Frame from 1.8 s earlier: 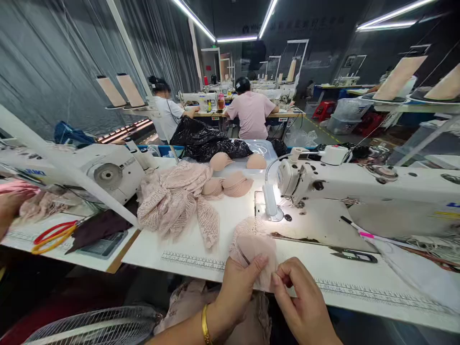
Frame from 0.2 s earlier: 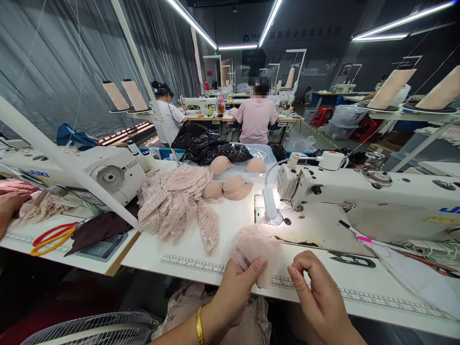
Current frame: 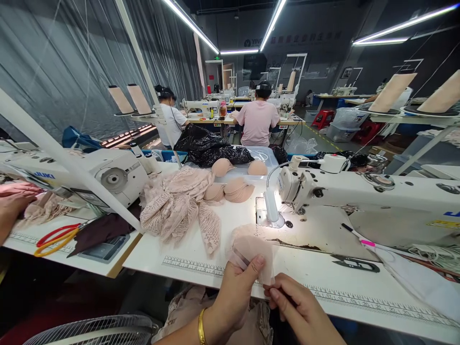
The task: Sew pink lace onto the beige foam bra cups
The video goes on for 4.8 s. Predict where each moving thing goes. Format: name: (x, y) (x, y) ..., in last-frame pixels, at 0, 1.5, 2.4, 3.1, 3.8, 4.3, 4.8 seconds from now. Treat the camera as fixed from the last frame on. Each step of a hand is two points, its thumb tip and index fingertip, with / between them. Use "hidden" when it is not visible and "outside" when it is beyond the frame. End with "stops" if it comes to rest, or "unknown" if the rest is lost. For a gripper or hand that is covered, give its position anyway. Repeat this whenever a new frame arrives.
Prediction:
beige foam bra cup with pink lace: (252, 257) (257, 261) (243, 245) (269, 267) (269, 267) (281, 273) (268, 244)
left hand: (264, 254)/(267, 256) (268, 258)/(270, 263) (255, 240)/(256, 235) (263, 249)/(269, 244) (263, 245)/(269, 243) (276, 291)/(279, 285) (261, 249)/(262, 252)
right hand: (273, 287)/(273, 305) (275, 275)/(264, 271) unknown

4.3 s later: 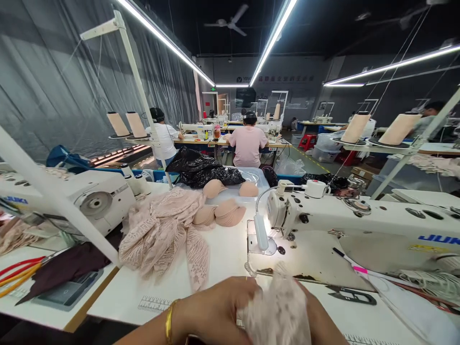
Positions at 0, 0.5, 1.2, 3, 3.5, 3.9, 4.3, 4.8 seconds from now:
beige foam bra cup with pink lace: (277, 311) (264, 274) (264, 271) (270, 262) (273, 257) (273, 252) (267, 250) (270, 252)
left hand: (270, 337)/(274, 328) (256, 281)/(257, 284) (257, 274)/(258, 279) (253, 247)/(255, 252) unknown
right hand: (276, 304)/(271, 299) (282, 256)/(267, 256) (288, 254)/(271, 252) (287, 262)/(274, 263) (287, 251)/(280, 253) (288, 250)/(281, 249) (277, 263)/(265, 249) (284, 254)/(273, 249)

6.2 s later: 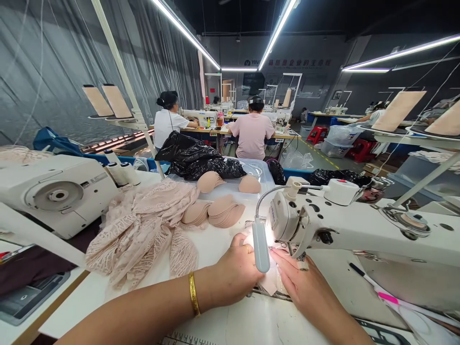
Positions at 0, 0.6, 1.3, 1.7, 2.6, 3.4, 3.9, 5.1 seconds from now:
beige foam bra cup with pink lace: (270, 266) (269, 265) (263, 253) (262, 249) (256, 225) stops
pink lace piece with mesh lining: (183, 254) (183, 254) (183, 254) (183, 254) (160, 299) outside outside outside
beige foam bra cup: (226, 211) (226, 211) (226, 211) (226, 211) (226, 211) (226, 211) (226, 211) (236, 310)
right hand: (285, 270)/(271, 253) (288, 265)/(283, 261) (284, 285)/(275, 292) (280, 275)/(271, 278) (266, 311)/(254, 304) (253, 307)/(246, 303) (254, 302)/(253, 313) (260, 303)/(258, 288)

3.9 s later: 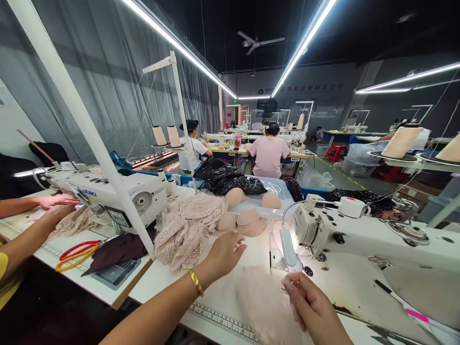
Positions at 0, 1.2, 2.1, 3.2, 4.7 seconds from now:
pink lace piece with mesh lining: (266, 303) (291, 326) (283, 273) (286, 270) (282, 258)
beige foam bra cup: (252, 222) (268, 305) (285, 276) stops
left hand: (244, 246)/(244, 244) (274, 289)/(274, 279) (274, 271)/(274, 277) (285, 266)/(280, 271) (287, 261)/(288, 265)
right hand: (287, 283)/(285, 298) (291, 286)/(288, 280) (303, 280)/(285, 277) (306, 276)/(296, 279) (305, 275)/(295, 275)

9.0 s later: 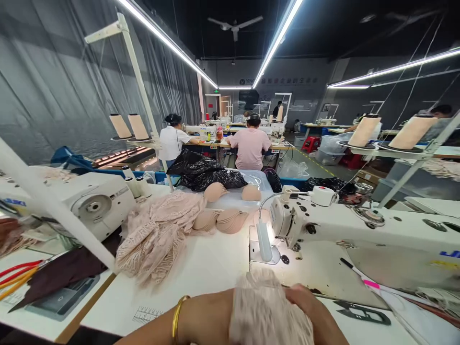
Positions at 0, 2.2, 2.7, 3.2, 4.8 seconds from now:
pink lace piece with mesh lining: (267, 311) (268, 287) (269, 282) (269, 275) (275, 261)
right hand: (283, 308)/(277, 287) (290, 271)/(278, 279) (297, 266)/(282, 263) (292, 259)/(286, 257) (291, 268)/(280, 271)

